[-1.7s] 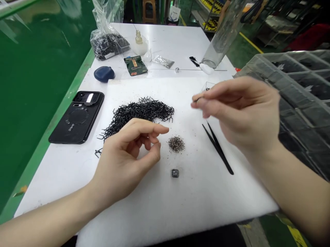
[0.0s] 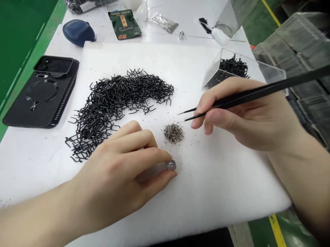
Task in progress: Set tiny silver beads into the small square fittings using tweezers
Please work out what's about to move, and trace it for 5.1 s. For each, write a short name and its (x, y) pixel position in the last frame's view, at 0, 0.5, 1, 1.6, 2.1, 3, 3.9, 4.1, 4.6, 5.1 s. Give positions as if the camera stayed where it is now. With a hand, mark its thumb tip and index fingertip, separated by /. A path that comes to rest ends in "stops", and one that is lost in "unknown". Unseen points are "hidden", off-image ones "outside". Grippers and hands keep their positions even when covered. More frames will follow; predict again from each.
black tweezers: hidden (229, 114) (226, 116) (222, 115) (211, 139) (211, 138) (213, 136) (212, 134) (223, 117) (225, 113)
small square metal fitting: (171, 165) (170, 163) (170, 164) (169, 158) stops
left hand: (164, 162)/(171, 166) (166, 163)/(168, 170) (167, 161)/(165, 173) (166, 154)/(164, 164) (169, 155)/(161, 167) (169, 155)/(163, 165) (168, 154)/(165, 164) (168, 154)/(165, 163) (160, 155)/(177, 156) (172, 154)/(175, 153)
right hand: (189, 120)/(197, 123) (188, 133)/(189, 133) (188, 134)/(187, 135) (188, 140)/(184, 127) (183, 164)/(175, 155) (184, 159)/(175, 157) (183, 159)/(176, 162) (184, 154)/(181, 156) (184, 135)/(185, 138) (186, 134)/(187, 138)

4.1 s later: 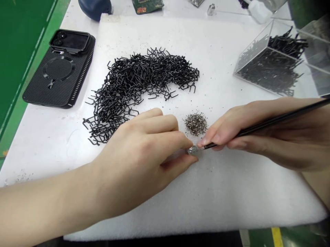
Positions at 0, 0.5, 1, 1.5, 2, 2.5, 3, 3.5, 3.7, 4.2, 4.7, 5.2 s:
black tweezers: (267, 123) (284, 102) (292, 96) (268, 126) (264, 129) (262, 130) (263, 131) (267, 128) (268, 122) (271, 122) (270, 124) (266, 132)
left hand: (189, 145)/(184, 154) (181, 145)/(198, 148) (193, 146)/(195, 145) (190, 144)/(191, 149) (189, 143)/(185, 151) (199, 145)/(197, 140) (187, 145)/(180, 156) (188, 144)/(184, 151) (186, 144)/(188, 148) (183, 144)/(187, 147) (184, 143)/(189, 149) (198, 147)/(197, 149)
right hand: (213, 146)/(215, 147) (211, 126)/(215, 128) (215, 125)/(218, 128) (212, 150)/(210, 151) (210, 152)/(212, 149) (213, 151)/(212, 151) (213, 154)/(213, 151) (212, 154)/(211, 152) (210, 150)/(211, 147) (210, 149)/(208, 151) (208, 149)/(206, 151) (214, 156)/(212, 157)

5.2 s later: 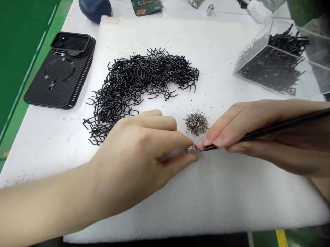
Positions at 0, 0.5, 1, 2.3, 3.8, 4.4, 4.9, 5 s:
black tweezers: (268, 130) (268, 129) (271, 127) hidden (301, 149) stops
small square metal fitting: (192, 150) (193, 150) (193, 150) (191, 150) (190, 124) (190, 105) stops
small bent black wire piece: hidden hidden hidden hidden hidden (243, 84) (269, 96) (258, 92)
left hand: (199, 146)/(198, 148) (189, 145)/(184, 158) (191, 144)/(185, 156) (184, 145)/(190, 149) (206, 152)/(194, 122) (223, 115)/(202, 95) (227, 117)/(208, 95) (223, 122)/(205, 95)
right hand: (215, 155)/(213, 156) (211, 154)/(214, 158) (212, 149)/(214, 154) (220, 117)/(223, 117) (199, 80)/(197, 94) (214, 100)/(247, 92) unknown

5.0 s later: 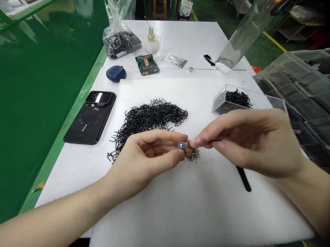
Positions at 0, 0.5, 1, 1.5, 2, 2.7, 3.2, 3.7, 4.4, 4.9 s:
small bent black wire piece: (216, 141) (197, 132) (201, 137) (194, 142) (195, 142) (196, 148) (198, 152) (197, 150) (199, 149) (210, 126)
left hand: (201, 157)/(190, 141) (203, 147)/(182, 136) (203, 154)/(184, 138) (200, 153)/(182, 135) (204, 158)/(183, 136) (201, 160)/(185, 143) (204, 166)/(184, 148) (205, 166)/(184, 146) (205, 168)/(188, 146) (199, 163)/(199, 149)
right hand: (201, 145)/(203, 151) (194, 134)/(197, 137) (195, 143)/(207, 140) (191, 146)/(218, 144) (191, 144)/(218, 145) (193, 146)/(209, 148) (196, 149)/(208, 157) (193, 148)/(205, 155) (192, 148)/(208, 150) (198, 137)/(223, 122)

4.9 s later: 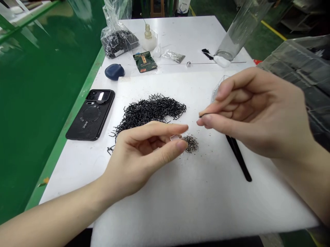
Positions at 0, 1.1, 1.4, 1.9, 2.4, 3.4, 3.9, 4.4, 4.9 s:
black tweezers: (237, 152) (237, 152) (237, 152) (237, 152) (237, 152) (318, 141) (249, 121) (233, 121) (232, 121)
small square metal fitting: (176, 138) (185, 166) (187, 172) (187, 172) (187, 172) (187, 172) (189, 168) stops
small bent black wire piece: (205, 115) (203, 122) (203, 123) (203, 122) (244, 74) hidden hidden hidden hidden
left hand: (195, 152)/(194, 136) (189, 166)/(219, 127) (168, 145)/(210, 125) (167, 145)/(212, 125) (178, 170)/(208, 167) (180, 168)/(197, 167) (182, 162)/(192, 168) stops
right hand: (194, 128)/(217, 109) (191, 132)/(214, 111) (191, 134)/(216, 117) (193, 130)/(218, 117) (242, 77)/(251, 71) (238, 112)/(228, 114) (202, 134)/(195, 134) (195, 139)/(197, 138) (196, 139)/(198, 139)

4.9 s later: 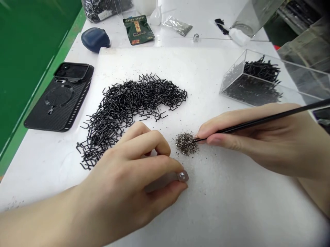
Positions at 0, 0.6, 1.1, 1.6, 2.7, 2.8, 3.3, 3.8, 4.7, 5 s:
black tweezers: (263, 120) (254, 141) (249, 148) (248, 147) (254, 141) (254, 140) (252, 145) (250, 145) stops
small square metal fitting: (183, 176) (183, 168) (183, 168) (185, 170) stops
left hand: (177, 168)/(185, 177) (179, 162)/(184, 168) (178, 162)/(187, 166) (179, 162)/(174, 176) (182, 170)/(168, 192) (183, 173)/(167, 193) (183, 172)/(166, 191) (178, 167)/(165, 189) (177, 167)/(166, 188) (177, 167)/(172, 180)
right hand: (196, 139)/(200, 141) (198, 171)/(201, 175) (195, 175)/(194, 177) (200, 179)/(198, 175) (192, 160)/(194, 165) (192, 159)/(196, 168) (193, 162)/(195, 171) (195, 163)/(196, 170) (198, 168)/(199, 172) (196, 167)/(196, 172)

